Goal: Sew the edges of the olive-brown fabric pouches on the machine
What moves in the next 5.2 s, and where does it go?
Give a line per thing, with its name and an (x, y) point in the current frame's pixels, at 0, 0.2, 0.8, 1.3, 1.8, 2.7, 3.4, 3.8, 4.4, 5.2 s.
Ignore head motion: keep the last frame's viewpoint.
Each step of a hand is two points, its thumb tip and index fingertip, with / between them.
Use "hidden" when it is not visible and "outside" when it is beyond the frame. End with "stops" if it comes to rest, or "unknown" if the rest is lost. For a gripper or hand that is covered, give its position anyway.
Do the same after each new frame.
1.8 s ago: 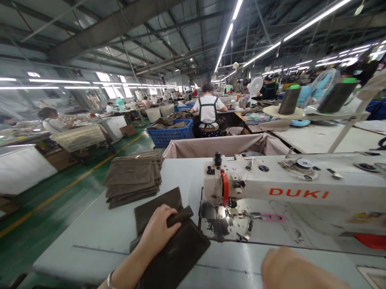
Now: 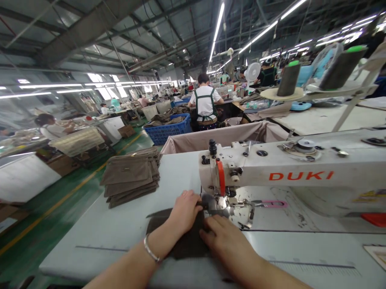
olive-brown fabric pouch: (181, 234) (188, 209) (192, 216) (191, 214) (191, 213) (193, 211) (193, 204) (195, 203) (194, 202) (193, 187)
left hand: (200, 205)/(202, 204) (209, 192)/(211, 192) (216, 209)/(221, 206) (215, 207)/(220, 205) (214, 207)/(220, 204) (213, 224)/(223, 216) (218, 220)/(225, 215) (216, 227)/(223, 223) (218, 222)/(224, 224) (216, 203)/(219, 204)
right hand: (207, 238)/(202, 236) (220, 220)/(212, 215) (227, 230)/(217, 222) (227, 231)/(217, 221) (227, 229)/(215, 220) (232, 244)/(223, 242) (228, 234)/(219, 230) (236, 232)/(226, 230) (235, 234)/(224, 230) (229, 224)/(221, 210)

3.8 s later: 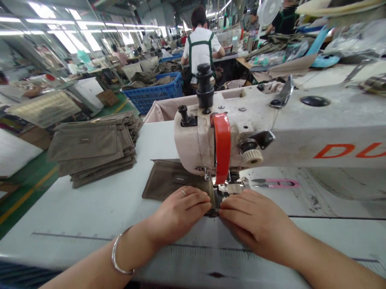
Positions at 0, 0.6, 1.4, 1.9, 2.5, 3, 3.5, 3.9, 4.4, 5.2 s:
olive-brown fabric pouch: (179, 185) (178, 184) (178, 164) (171, 174) (186, 236) (189, 228) (186, 213) (189, 223) (188, 216) (189, 210)
left hand: (204, 212)/(214, 207) (207, 208)/(215, 209) (206, 183)/(210, 184) (205, 182)/(210, 181) (201, 202)/(215, 195) (195, 192)/(199, 181) (177, 188)/(183, 191) (154, 225)/(158, 193) (197, 249)/(218, 229) (212, 253)/(223, 253)
right hand: (229, 219)/(217, 217) (228, 220)/(214, 216) (221, 206)/(212, 191) (223, 206)/(213, 194) (227, 212)/(213, 205) (228, 209)/(212, 195) (224, 210)/(211, 203) (217, 245)/(218, 245) (232, 272)/(220, 273) (236, 271)/(221, 267)

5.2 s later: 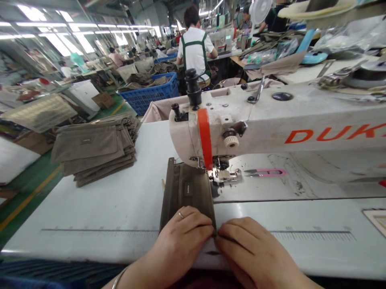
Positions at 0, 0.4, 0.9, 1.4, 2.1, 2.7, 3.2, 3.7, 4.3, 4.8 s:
olive-brown fabric pouch: (188, 201) (187, 200) (186, 183) (185, 167) (180, 157) (180, 203) (177, 204) (177, 191) (175, 166) (178, 176)
left hand: (209, 236)/(219, 235) (209, 238)/(219, 238) (204, 214)/(213, 214) (202, 190)/(210, 191) (201, 175)/(206, 174) (211, 227)/(215, 204) (200, 227)/(216, 213) (204, 210)/(212, 199) (193, 190)/(201, 182) (204, 194)/(209, 192)
right hand: (229, 249)/(217, 247) (227, 244)/(214, 236) (223, 224)/(209, 215) (219, 199)/(209, 193) (219, 191)/(211, 186) (224, 199)/(210, 194) (225, 202)/(211, 197) (223, 196)/(209, 187) (224, 183)/(221, 184) (217, 195)/(212, 195)

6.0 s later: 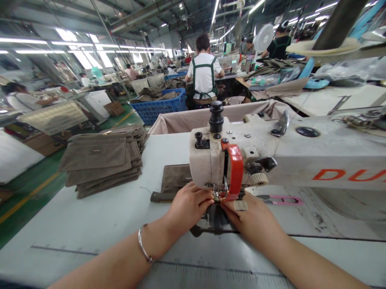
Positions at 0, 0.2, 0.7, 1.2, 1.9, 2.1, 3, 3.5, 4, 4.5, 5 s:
olive-brown fabric pouch: (183, 184) (184, 183) (184, 183) (176, 225) outside outside outside outside outside outside outside
left hand: (213, 200)/(214, 200) (213, 199)/(214, 200) (212, 202)/(214, 201) outside/(206, 251) outside outside outside outside outside outside outside
right hand: (227, 205)/(219, 204) (226, 205)/(219, 203) (226, 207)/(220, 209) (233, 219)/(218, 215) outside outside outside outside outside outside outside

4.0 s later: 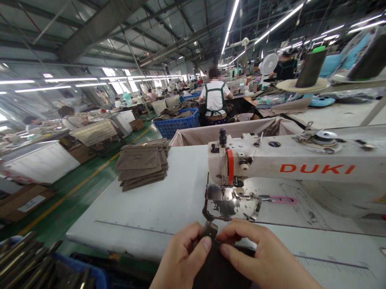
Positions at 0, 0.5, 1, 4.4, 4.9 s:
olive-brown fabric pouch: (139, 158) (139, 158) (139, 158) (139, 158) (139, 148)
left hand: (212, 236)/(212, 248) (211, 239)/(209, 256) (215, 249)/(218, 258) (141, 172)/(149, 165) (133, 144)/(135, 142)
right hand: (227, 248)/(219, 247) (221, 249)/(224, 251) (225, 256)/(228, 256) unknown

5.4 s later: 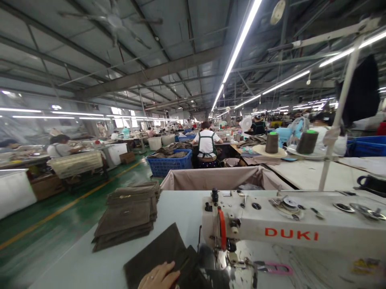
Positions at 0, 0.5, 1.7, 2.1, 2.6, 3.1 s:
olive-brown fabric pouch: (151, 236) outside outside outside (187, 274) (188, 276)

